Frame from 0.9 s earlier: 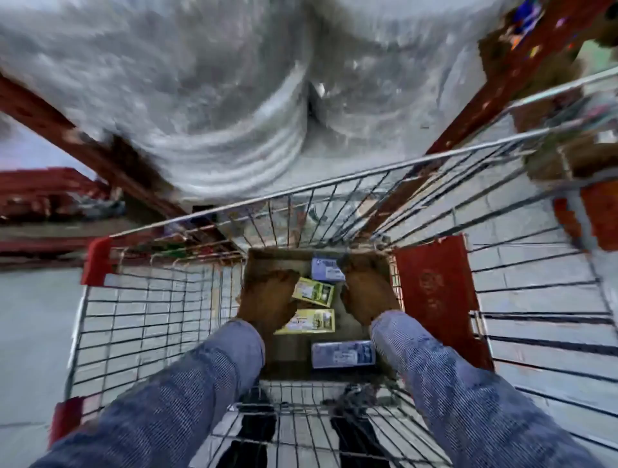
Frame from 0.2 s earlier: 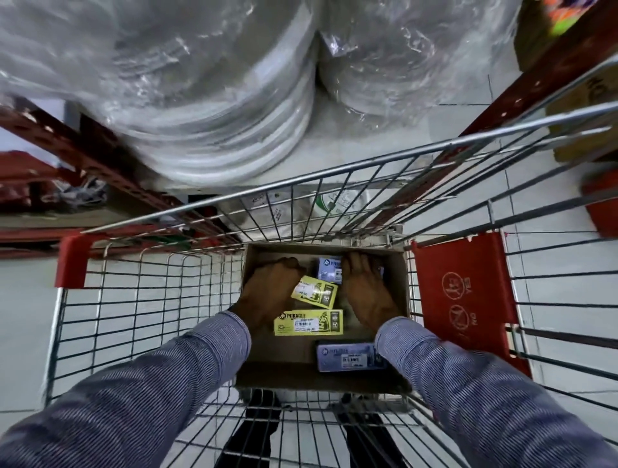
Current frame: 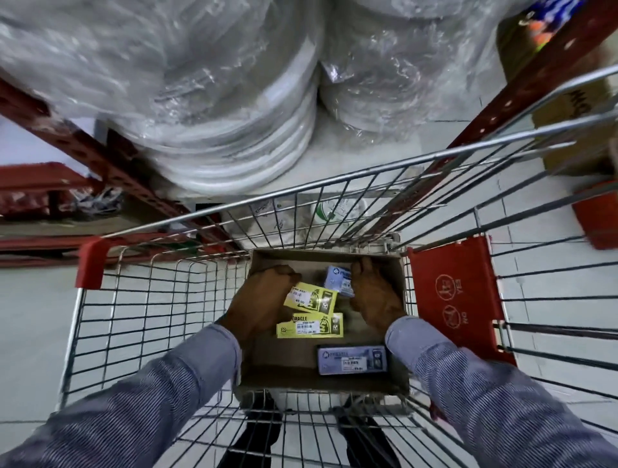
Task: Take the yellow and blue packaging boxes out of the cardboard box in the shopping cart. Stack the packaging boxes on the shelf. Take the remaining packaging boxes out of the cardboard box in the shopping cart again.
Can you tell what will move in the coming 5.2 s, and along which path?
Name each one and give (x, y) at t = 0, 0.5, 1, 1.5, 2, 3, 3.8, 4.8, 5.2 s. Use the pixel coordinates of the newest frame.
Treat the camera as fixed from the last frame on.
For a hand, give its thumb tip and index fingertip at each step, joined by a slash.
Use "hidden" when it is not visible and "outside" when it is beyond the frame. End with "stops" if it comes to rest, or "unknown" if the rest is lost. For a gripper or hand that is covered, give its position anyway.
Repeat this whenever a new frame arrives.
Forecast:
yellow packaging box: (309, 298) (40, 321) hidden hidden hidden hidden hidden hidden hidden
blue packaging box: (345, 282) (407, 212) hidden hidden hidden hidden hidden hidden hidden
yellow packaging box: (310, 326) (310, 326) (310, 326) (310, 326) (310, 326) (310, 326) (310, 326) (312, 301) (195, 225)
blue packaging box: (351, 360) (351, 360) (351, 360) (351, 360) (351, 360) (351, 360) (351, 360) (343, 344) (364, 289)
left hand: (297, 313)/(301, 274) (73, 418)/(84, 270) unknown
right hand: (355, 305)/(357, 263) (403, 300)/(436, 201) unknown

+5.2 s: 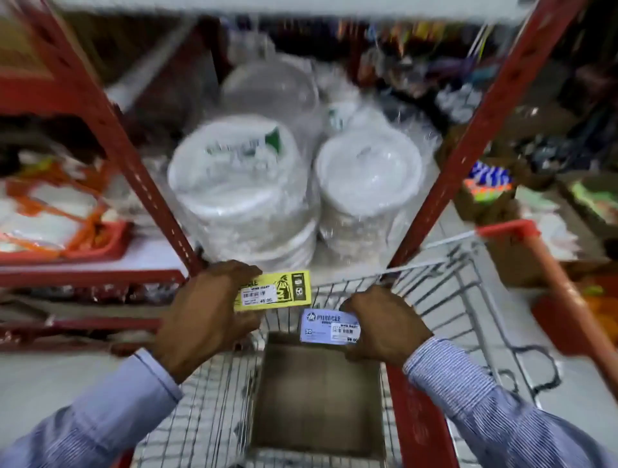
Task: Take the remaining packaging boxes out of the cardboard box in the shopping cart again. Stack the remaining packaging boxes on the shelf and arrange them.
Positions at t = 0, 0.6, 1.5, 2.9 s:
yellow packaging box: (269, 291) hidden outside outside
left hand: (262, 322)/(262, 274) outside outside outside
right hand: (343, 354)/(352, 324) outside outside outside

